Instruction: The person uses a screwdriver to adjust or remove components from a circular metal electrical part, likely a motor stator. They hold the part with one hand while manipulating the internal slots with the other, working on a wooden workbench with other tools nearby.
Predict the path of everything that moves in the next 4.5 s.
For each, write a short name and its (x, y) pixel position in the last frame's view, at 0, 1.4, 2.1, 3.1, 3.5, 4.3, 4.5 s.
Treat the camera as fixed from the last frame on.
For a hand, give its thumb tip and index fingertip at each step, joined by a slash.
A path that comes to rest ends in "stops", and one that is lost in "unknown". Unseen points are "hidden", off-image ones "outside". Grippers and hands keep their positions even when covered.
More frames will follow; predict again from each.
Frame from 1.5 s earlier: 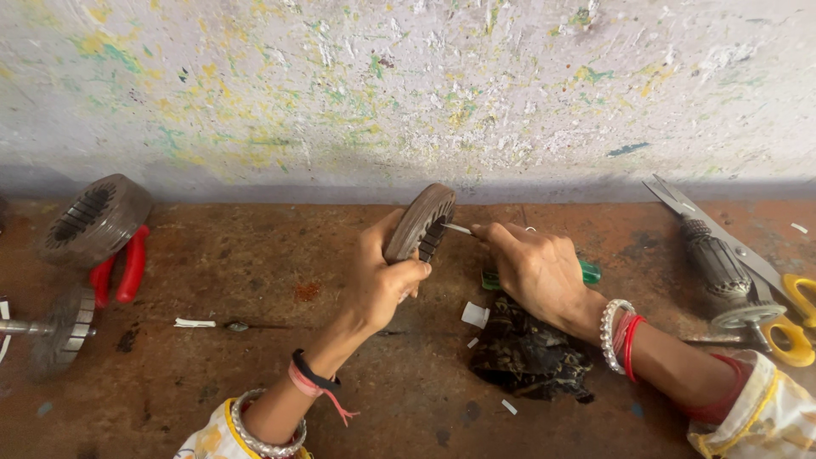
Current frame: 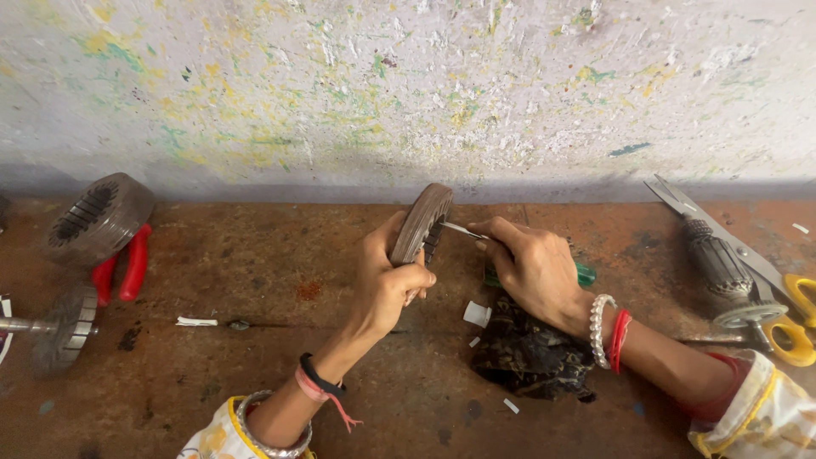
green-handled screwdriver: (518, 250) (521, 245) (519, 246) (529, 238) (534, 231) (529, 240) (526, 241)
left hand: (428, 271)/(435, 230) (420, 268)/(432, 232) (423, 270)/(433, 225) (426, 278)/(437, 238) (429, 281)/(434, 248) (407, 255)/(409, 240) (410, 257)/(412, 240)

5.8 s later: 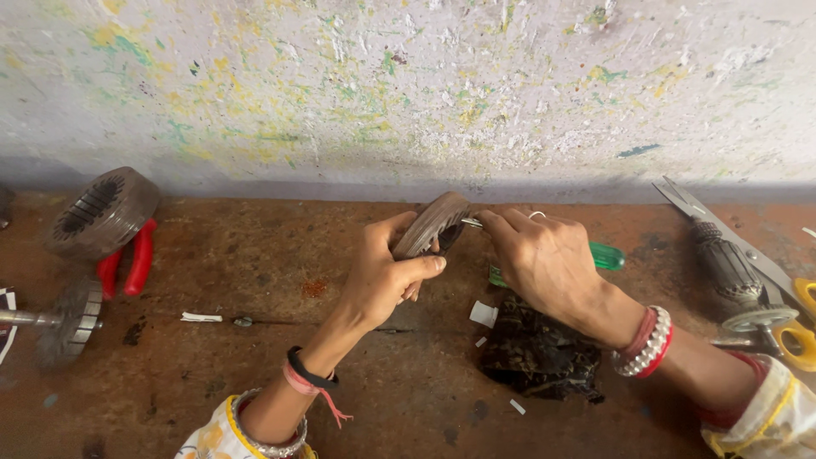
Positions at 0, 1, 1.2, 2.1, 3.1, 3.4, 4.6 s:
thin slotted metal stator ring: (432, 227) (442, 238) (431, 226) (433, 220) (431, 221) (432, 222) (412, 227)
left hand: (441, 261)/(432, 253) (445, 281)/(435, 263) (440, 259)/(429, 250) (444, 240)/(431, 234) (435, 238)/(439, 250) (436, 239)/(432, 257) (395, 211)/(397, 239)
right hand: (499, 240)/(485, 211) (492, 236)/(503, 232) (496, 235)/(500, 225) (489, 234)/(493, 226) (492, 234)/(490, 228) (497, 236)/(492, 223) (499, 224)/(500, 217)

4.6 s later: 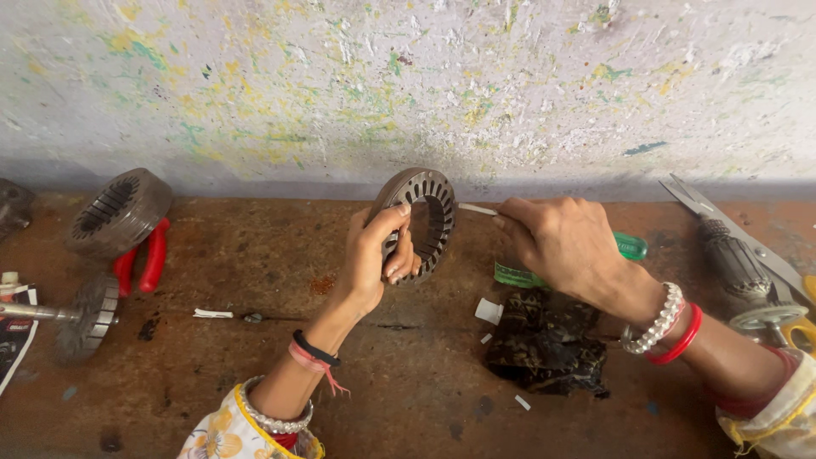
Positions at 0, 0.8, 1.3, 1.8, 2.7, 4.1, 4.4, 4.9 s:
thin slotted metal stator ring: (416, 224) (434, 221) (433, 222) (435, 226) (443, 225) stops
green-handled screwdriver: (552, 227) (547, 236) (528, 248) (549, 240) (549, 243) (557, 234) (557, 244) (535, 254)
left hand: (399, 208)/(401, 237) (443, 236)/(440, 253) (435, 234)/(435, 252) (432, 240)/(438, 250) (452, 246)/(455, 252) (430, 224)/(436, 222) (446, 231)/(444, 240) (448, 240)/(444, 243)
right hand: (503, 222)/(504, 215) (497, 230)/(492, 216) (495, 227)/(486, 225) (501, 230)/(491, 217) (494, 234)/(489, 220) (505, 226)/(496, 214) (501, 232)/(492, 223) (493, 236)/(490, 226)

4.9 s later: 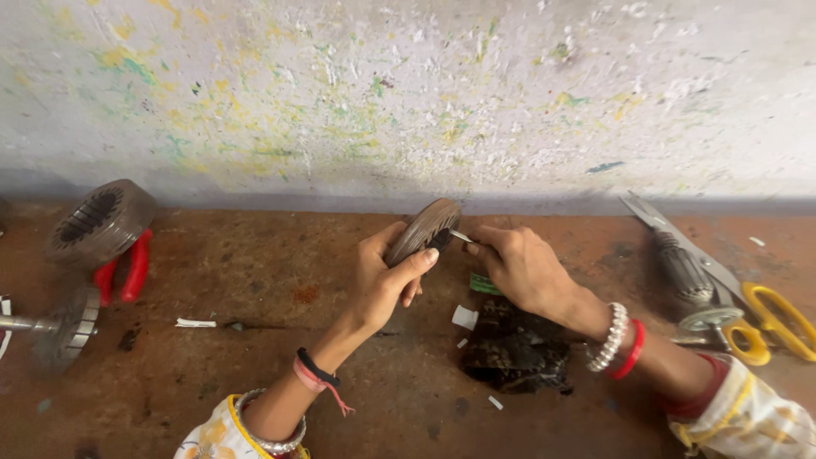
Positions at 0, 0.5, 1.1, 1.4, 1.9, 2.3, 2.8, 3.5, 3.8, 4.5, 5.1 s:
thin slotted metal stator ring: (425, 233) (429, 231) (432, 233) (431, 233) (431, 234) (442, 249) (446, 240) (450, 247) (450, 245) (457, 241) (467, 243)
green-handled screwdriver: (513, 264) (519, 261) (523, 264) (523, 262) (532, 260) (528, 292) (536, 293) (534, 312) (541, 306) (557, 311) (557, 282)
left hand: (432, 251)/(428, 253) (435, 253)/(433, 244) (440, 257)/(430, 257) (439, 257)/(437, 251) (425, 267)/(421, 272) (437, 277)/(442, 270) (452, 256)/(446, 261) (451, 256)/(446, 254) (449, 259)/(439, 240) (457, 255)/(448, 260) (441, 277)/(449, 256)
right hand: (474, 247)/(471, 238) (476, 246)/(471, 231) (481, 248)/(474, 232) (482, 246)/(473, 230) (489, 249)/(479, 231) (488, 270)/(487, 255) (501, 272)/(503, 259) (499, 291)/(492, 268) (526, 317)/(509, 273) (557, 337)/(526, 301) (523, 276)/(518, 276)

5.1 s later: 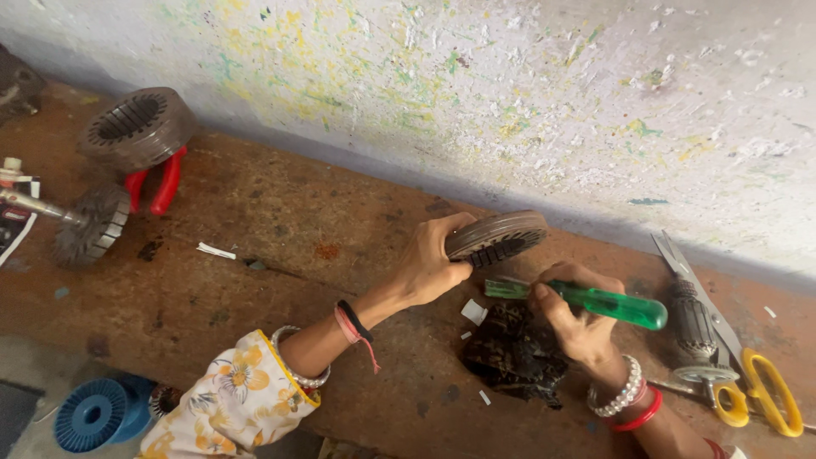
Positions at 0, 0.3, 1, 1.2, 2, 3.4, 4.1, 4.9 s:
green-handled screwdriver: (574, 296) (545, 297) (542, 320) (543, 304) (533, 330) (542, 328) (536, 321) (546, 323)
right hand: (542, 283)/(537, 281) (515, 275)/(517, 275) (506, 290)/(513, 285) (504, 280)/(504, 266) (499, 291)/(501, 287) (497, 292)/(500, 286) (495, 286)/(499, 279) (503, 284)/(510, 283)

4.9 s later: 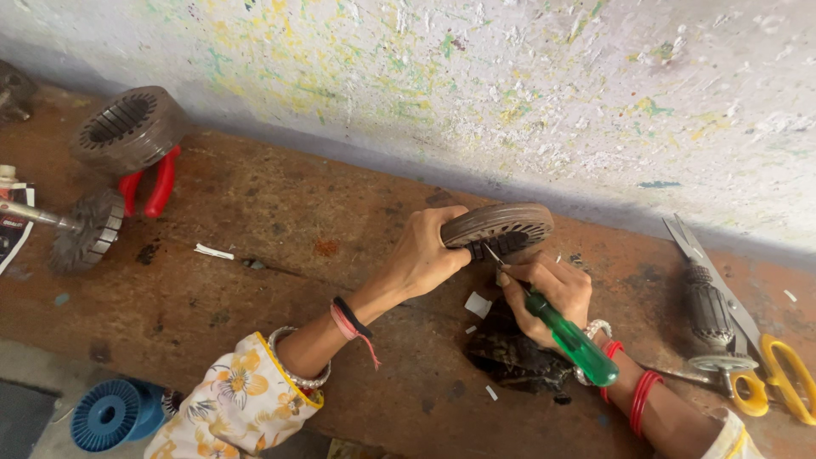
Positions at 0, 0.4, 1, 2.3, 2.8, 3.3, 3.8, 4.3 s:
thin slotted metal stator ring: (498, 232) (498, 233) (496, 232) (498, 234) (478, 234) (472, 228) (487, 224) (488, 226)
green-handled screwdriver: (548, 315) (546, 328) (537, 312) (546, 321) (531, 320) (526, 324) (533, 311) (532, 317)
left hand: (463, 250)/(470, 237) (463, 251)/(472, 236) (463, 250)/(474, 231) (464, 254)/(476, 233) (462, 215)/(475, 187) (480, 229)/(473, 208) (491, 226)/(482, 208) (494, 231)/(487, 208)
right hand: (504, 276)/(510, 274) (504, 287)/(512, 290) (496, 280)/(501, 274) (498, 284)/(506, 283) (488, 291)/(492, 285) (483, 291)/(489, 285) (491, 276)/(497, 268) (490, 285)/(495, 282)

